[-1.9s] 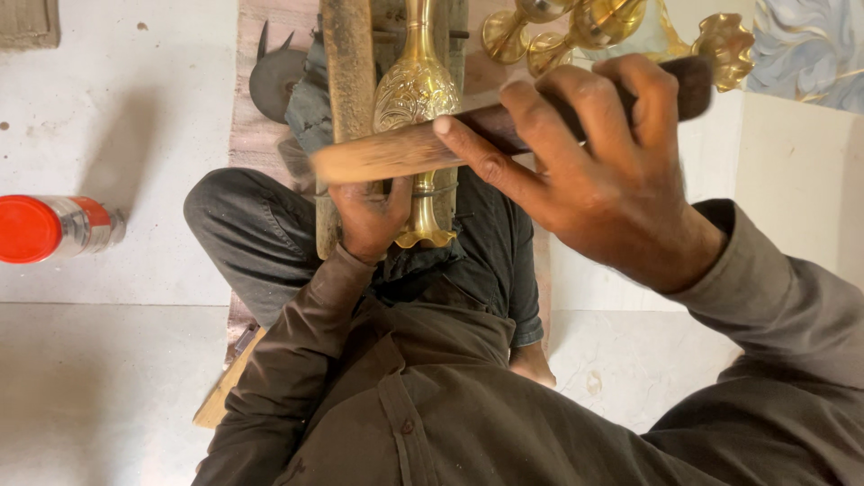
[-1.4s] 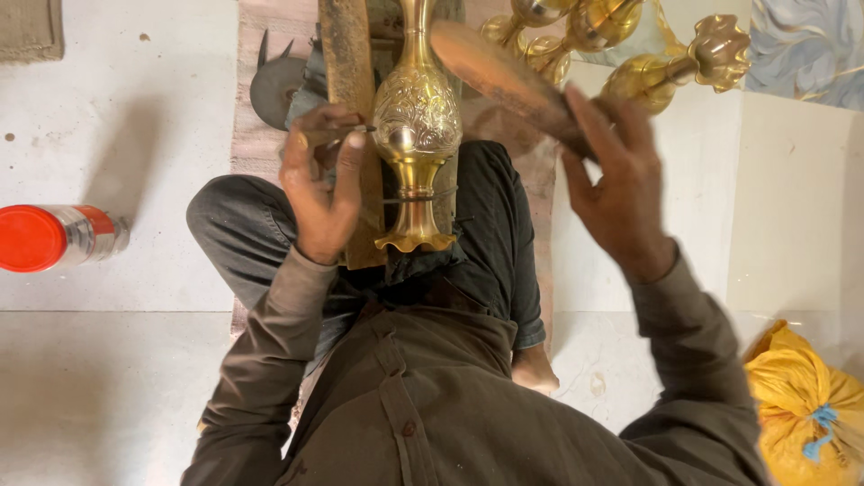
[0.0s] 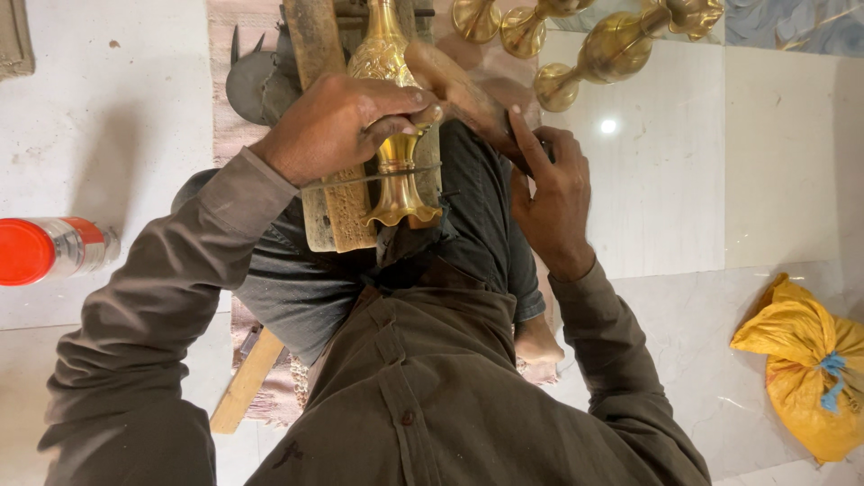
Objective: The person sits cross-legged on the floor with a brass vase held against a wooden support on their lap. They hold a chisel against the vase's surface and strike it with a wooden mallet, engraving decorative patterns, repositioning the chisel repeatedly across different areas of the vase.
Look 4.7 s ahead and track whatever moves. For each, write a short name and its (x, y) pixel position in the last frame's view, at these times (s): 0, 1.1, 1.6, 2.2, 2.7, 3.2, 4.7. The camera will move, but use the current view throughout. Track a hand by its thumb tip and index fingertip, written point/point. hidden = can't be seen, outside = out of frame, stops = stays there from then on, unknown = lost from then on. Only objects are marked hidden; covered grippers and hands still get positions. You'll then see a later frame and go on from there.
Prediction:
flat wooden mallet: (479, 108) (481, 100) (479, 101) (458, 109) (447, 107) (492, 107) (481, 99)
left hand: (414, 131)/(433, 103) (406, 131)/(423, 113) (409, 130)/(430, 103) (405, 133)/(420, 115) (399, 129)/(421, 108) (394, 128)/(422, 101) (394, 129)/(413, 108)
right hand: (525, 171)/(513, 112) (499, 156)/(504, 116) (508, 158)/(532, 112) (504, 156)/(508, 116) (505, 160)/(512, 116) (513, 157)/(538, 115) (513, 157)/(524, 109)

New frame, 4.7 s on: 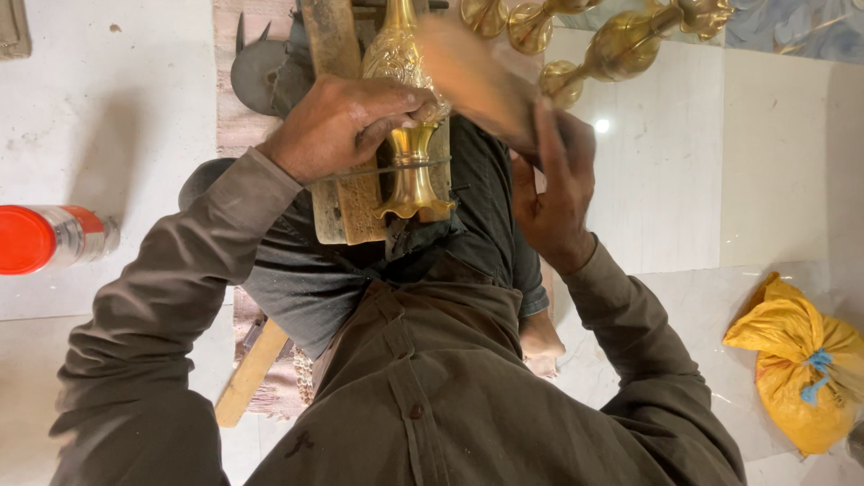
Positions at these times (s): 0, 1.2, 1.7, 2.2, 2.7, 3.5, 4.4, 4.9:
flat wooden mallet: (497, 94) (457, 103) (488, 111) (489, 119) (517, 125) (462, 143) (487, 111) (490, 97)
small metal chisel: (416, 113) hidden hidden hidden (322, 121) (398, 166) (437, 88) (442, 93)
left hand: (406, 123)/(426, 101) (390, 130)/(411, 116) (393, 129)/(398, 118) (389, 131)/(408, 114) (339, 105)/(321, 87) (409, 162)/(391, 143) (442, 111)/(453, 66) (438, 113)/(456, 69)
right hand: (525, 153)/(541, 105) (511, 149)/(516, 105) (522, 148)/(516, 107) (513, 149)/(523, 105) (478, 173)/(493, 169) (440, 201)/(428, 183) (514, 165)/(529, 107) (534, 140)/(534, 97)

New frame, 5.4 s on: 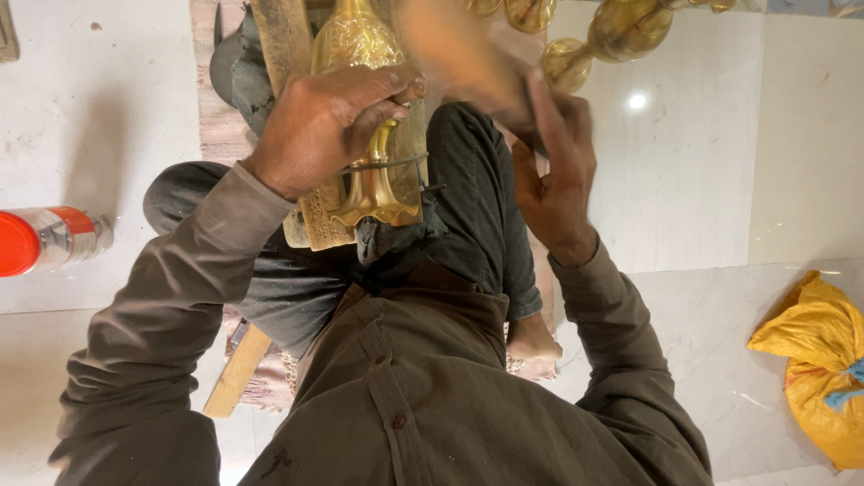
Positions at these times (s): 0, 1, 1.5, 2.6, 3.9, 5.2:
flat wooden mallet: (479, 70) (462, 85) (530, 89) (519, 101) (520, 112) (544, 122)
small metal chisel: (405, 94) (411, 95) (415, 95) (423, 97) stops
left hand: (402, 115)/(420, 75) (400, 114)/(421, 71) (395, 115)/(427, 69) (410, 116)/(433, 81) stops
right hand: (523, 136)/(534, 78) (525, 155)/(518, 106) (523, 152)/(563, 99) (526, 166)/(560, 113) (520, 168)/(559, 120) (523, 170)/(571, 124)

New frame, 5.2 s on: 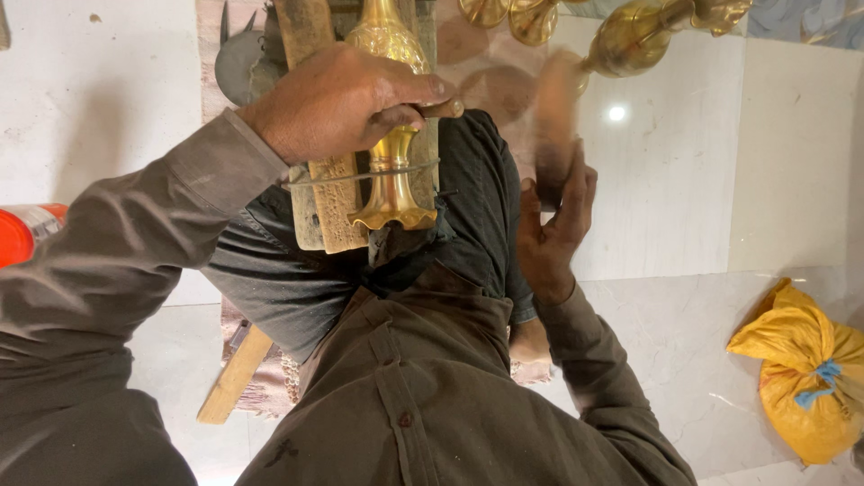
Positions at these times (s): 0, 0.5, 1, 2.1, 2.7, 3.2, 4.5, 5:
flat wooden mallet: (555, 132) (519, 118) (498, 118) (581, 128) (478, 140) (492, 118) (547, 136) (557, 142)
small metal chisel: (439, 109) (438, 109) (428, 109) (428, 108) (412, 96) (434, 116) stops
left hand: (423, 125)/(455, 95) (416, 124)/(441, 98) (419, 124)/(449, 96) (408, 126)/(435, 96) (412, 120)/(434, 82) (420, 131)/(450, 106) (417, 131)/(443, 100) (417, 129)/(442, 95)
right hand: (532, 178)/(581, 135) (534, 183)/(554, 145) (531, 184)/(547, 145) (538, 178)/(572, 156) (498, 198)/(505, 145) (508, 185)/(527, 134) (524, 180)/(576, 145) (528, 179)/(584, 149)

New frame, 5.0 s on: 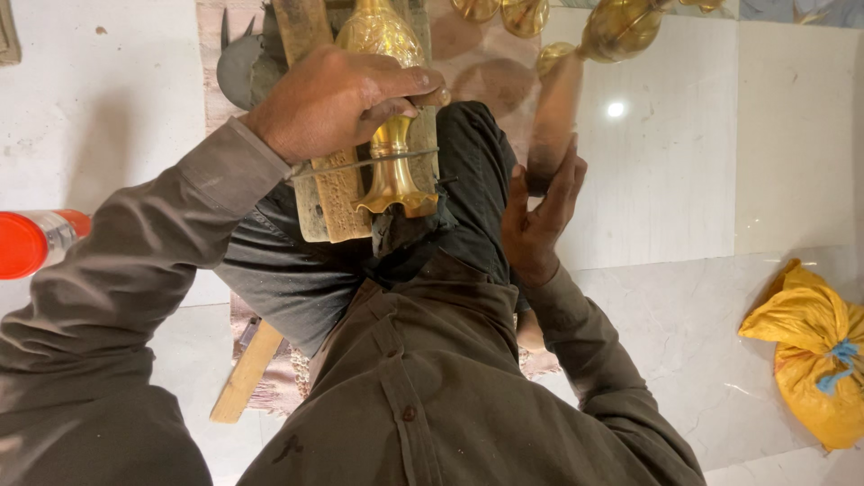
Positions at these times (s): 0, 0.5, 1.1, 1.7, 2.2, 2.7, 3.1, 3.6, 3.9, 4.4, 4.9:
flat wooden mallet: (553, 124) (531, 112) (510, 102) (464, 107) (474, 115) (513, 132) (467, 116) (470, 110) (482, 117) (501, 131) (473, 138)
small metal chisel: (428, 99) (422, 101) (415, 101) hidden hidden (413, 118) hidden hidden hidden (405, 111) hidden
left hand: (415, 117)/(438, 83) (406, 115)/(436, 86) (398, 116)/(428, 85) (401, 117)/(421, 90) (398, 123)/(418, 99) (394, 126)/(425, 109) (405, 125)/(425, 112) (400, 126)/(421, 109) (396, 126)/(417, 107) (387, 123)/(411, 98) (394, 123)/(409, 104)
right hand: (527, 163)/(581, 129) (522, 163)/(556, 127) (526, 159)/(559, 119) (521, 169)/(516, 129) (525, 168)/(528, 129) (527, 162)/(561, 125) (524, 158)/(516, 120) (522, 157)/(522, 112) (519, 152)/(531, 110) (521, 149)/(542, 107) (516, 149)/(508, 112)

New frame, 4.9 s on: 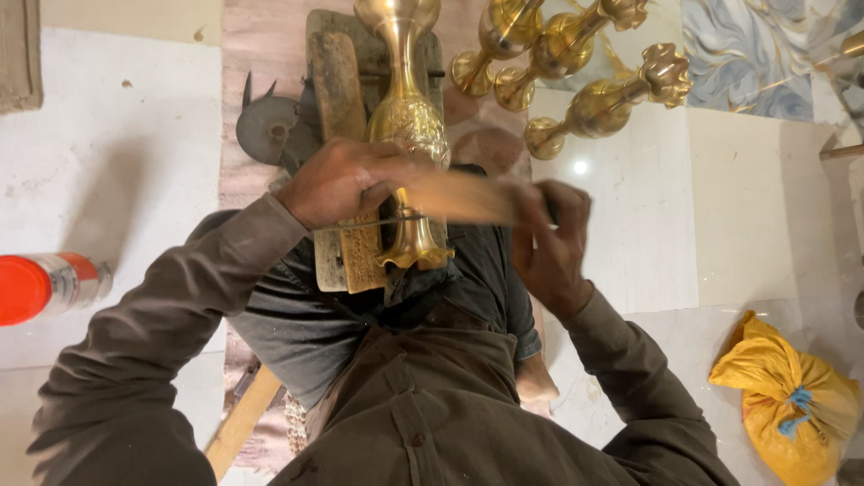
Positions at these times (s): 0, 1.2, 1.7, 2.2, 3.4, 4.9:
flat wooden mallet: (483, 201) (452, 191) (446, 176) (442, 189) (409, 182) (474, 176)
left hand: (410, 183)/(425, 168) (402, 187)/(418, 167) (406, 189)/(414, 167) (399, 197)/(406, 164) (388, 178)/(406, 157) (371, 163)/(357, 123)
right hand: (521, 212)/(517, 181) (518, 206)/(499, 186) (515, 206)/(497, 182) (516, 211)/(496, 189) (494, 202)/(465, 180) (477, 240)/(494, 194)

